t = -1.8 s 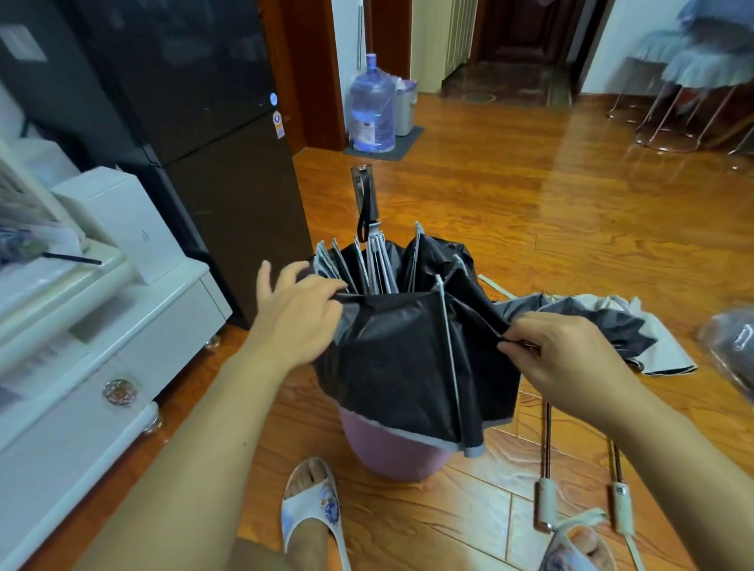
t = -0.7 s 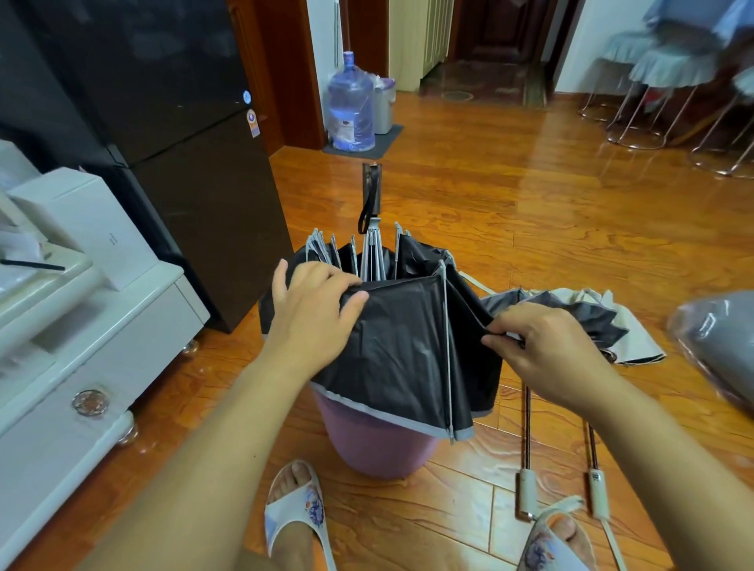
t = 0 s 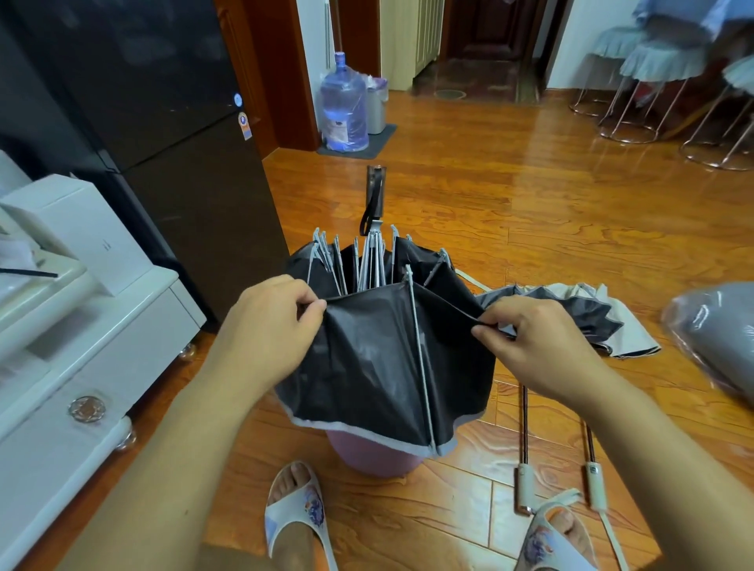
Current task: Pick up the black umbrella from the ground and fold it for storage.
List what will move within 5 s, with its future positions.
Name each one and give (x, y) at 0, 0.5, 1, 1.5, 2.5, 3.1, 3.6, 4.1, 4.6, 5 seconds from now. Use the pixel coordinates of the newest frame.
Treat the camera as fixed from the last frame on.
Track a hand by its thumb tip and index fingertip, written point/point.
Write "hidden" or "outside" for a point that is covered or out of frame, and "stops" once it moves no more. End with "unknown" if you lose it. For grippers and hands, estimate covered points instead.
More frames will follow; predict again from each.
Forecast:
black folding umbrella with gray trim: (383, 330) (369, 335) (366, 325) (369, 323) (367, 282) (368, 299) (363, 265) (433, 81) (389, 367) (380, 372)
left hand: (318, 298)/(315, 316) (331, 358)/(313, 372) (297, 301)/(295, 304) (298, 297)/(306, 290) (334, 211)/(331, 207) (375, 275)/(332, 288) (376, 279)/(370, 258) outside (397, 372)/(403, 370) (312, 332)/(325, 297)
right hand: (476, 325)/(473, 328) (460, 306)/(464, 318) (444, 305)/(433, 273) (450, 294)/(440, 273) (410, 219)/(408, 222) (375, 265)/(408, 279) (382, 276)/(379, 270) (436, 29)/(462, 29) (405, 351)/(404, 336) (382, 315)/(395, 284)

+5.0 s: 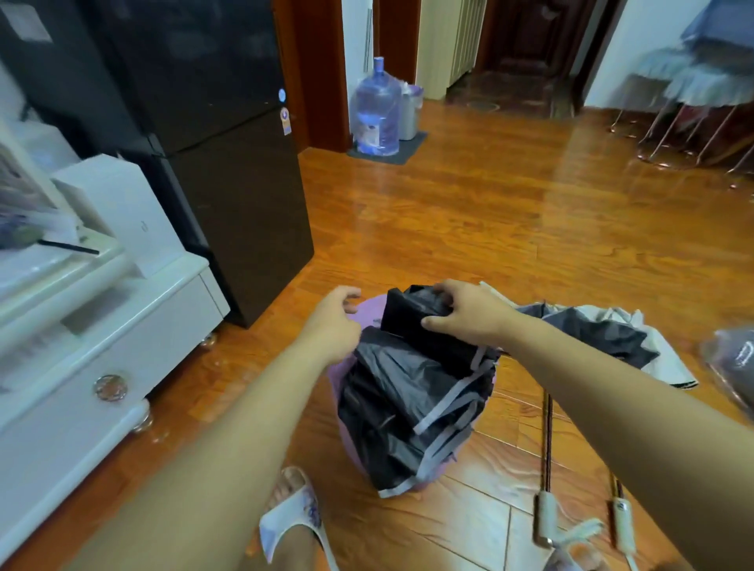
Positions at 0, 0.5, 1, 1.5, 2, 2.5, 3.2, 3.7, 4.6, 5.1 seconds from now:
black folding umbrella with gray trim: (412, 379) (413, 377) (408, 381) (407, 377) (413, 373) (413, 374) (412, 368) (414, 369) (420, 364) (411, 368)
left hand: (347, 331)/(361, 296) (367, 338)/(366, 344) (365, 321)/(373, 300) (370, 314)/(388, 307) (396, 299)/(410, 296) (382, 297)/(387, 297) (384, 272)/(387, 256) (361, 340)/(360, 349) (372, 322)/(389, 287) (353, 338)/(367, 331)
right hand: (420, 320)/(432, 289) (411, 295)/(431, 310) (398, 321)/(394, 331) (422, 343)/(424, 305) (463, 307)/(450, 294) (456, 304)/(456, 302) (454, 282)/(455, 286) (464, 277)/(464, 282) (467, 271)/(463, 278) (449, 259)/(442, 263)

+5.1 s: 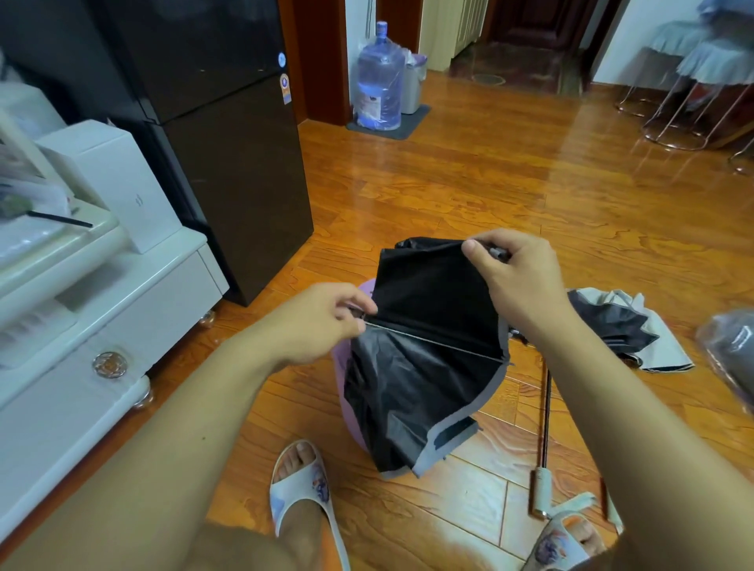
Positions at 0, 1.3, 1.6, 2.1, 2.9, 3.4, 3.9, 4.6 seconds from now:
black folding umbrella with gray trim: (424, 351) (420, 370) (421, 370) (424, 368) (419, 363) (423, 359) (422, 358) (413, 360)
left hand: (363, 320)/(378, 313) (388, 321)/(411, 283) (392, 305)/(377, 310) (399, 304)/(398, 262) (389, 294)/(397, 289) (399, 297)/(406, 287) (390, 296)/(398, 289) (397, 273)/(400, 272)
right hand: (466, 239)/(459, 244) (435, 310)/(444, 320) (445, 301)/(452, 312) (448, 296)/(453, 304) (441, 307)/(440, 300) (482, 277)/(486, 267) (471, 296)/(469, 285) (458, 331)/(472, 260)

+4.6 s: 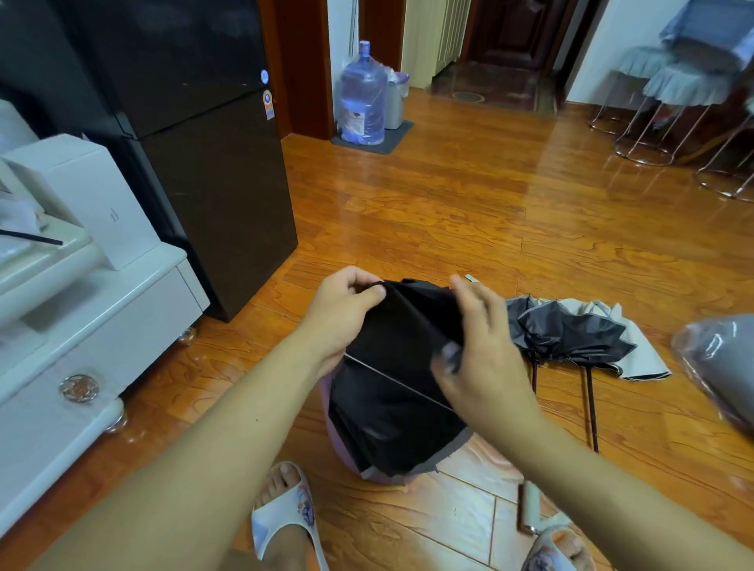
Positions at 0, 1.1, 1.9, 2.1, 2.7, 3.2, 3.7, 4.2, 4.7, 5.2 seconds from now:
black folding umbrella with gray trim: (397, 379) (413, 371) (418, 363) (412, 365) (409, 396) (402, 384) (421, 368) (416, 386) (419, 375) (415, 370)
left hand: (380, 290)/(383, 289) (357, 375)/(355, 378) (341, 408)/(330, 418) (331, 420)/(327, 425) (327, 394)/(329, 382) (341, 356)/(352, 338) (354, 358)/(377, 337) (363, 327)/(374, 313) (377, 372)/(396, 339) (378, 373)/(395, 375)
right hand: (442, 349)/(454, 277) (459, 287)/(464, 298) (470, 252)/(474, 258) (465, 257)/(470, 263) (429, 305)/(438, 311) (396, 386)/(394, 384) (373, 465)/(376, 392) (467, 351)/(451, 304) (452, 377)/(442, 374) (471, 291)/(474, 306)

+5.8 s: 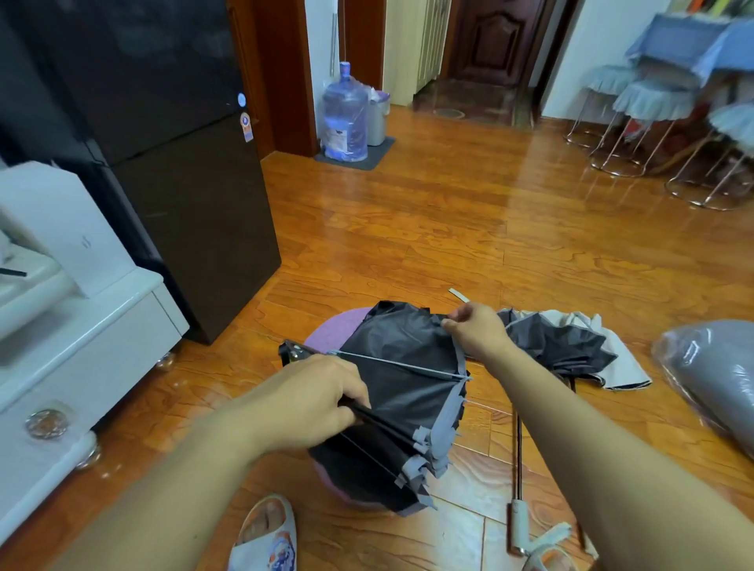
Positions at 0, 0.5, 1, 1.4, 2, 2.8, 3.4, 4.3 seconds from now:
left hand: (354, 412)/(372, 413) (352, 389)/(372, 390) (354, 384)/(379, 383) (356, 390)/(368, 387) (371, 395)/(377, 392) (372, 395)/(388, 392) (369, 388)/(388, 391) (385, 373)/(393, 371)
right hand: (445, 318)/(450, 317) (437, 300)/(437, 303) (404, 372)/(406, 352) (398, 346)/(402, 314) (434, 337)/(426, 324) (446, 320)/(439, 312) (428, 317)/(418, 308) (414, 382)/(414, 370)

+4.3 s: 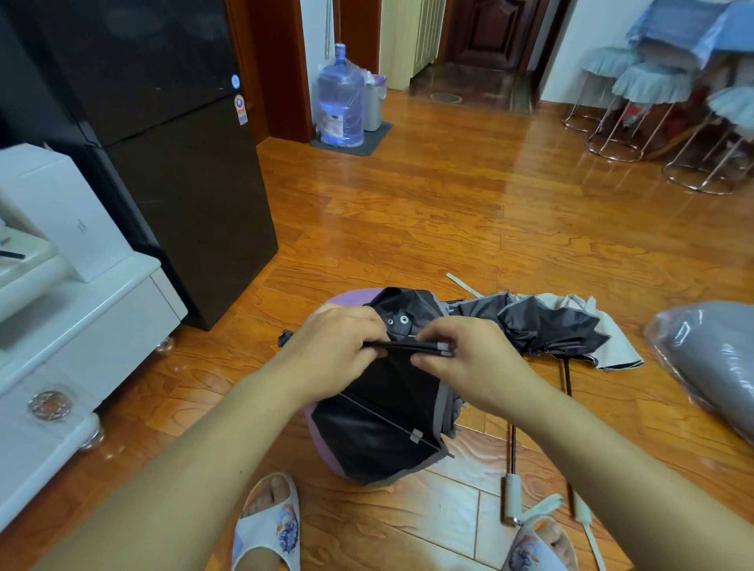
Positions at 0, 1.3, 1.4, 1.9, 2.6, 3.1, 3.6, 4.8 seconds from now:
black folding umbrella with gray trim: (386, 379) (393, 387) (394, 382) (410, 374) (399, 372) (403, 372) (406, 379) (454, 375)
left hand: (383, 349)/(390, 347) (343, 405)/(340, 406) (342, 394)/(338, 397) (346, 435)/(341, 450) (326, 420)/(334, 427) (332, 429)/(333, 484) (343, 444)/(352, 452) (300, 321)/(283, 347)
right hand: (411, 356)/(410, 344) (423, 315)/(420, 306) (419, 309)/(416, 302) (444, 265)/(441, 254) (439, 261)/(435, 250) (438, 262)/(434, 251) (438, 276)/(433, 266) (476, 216)/(473, 203)

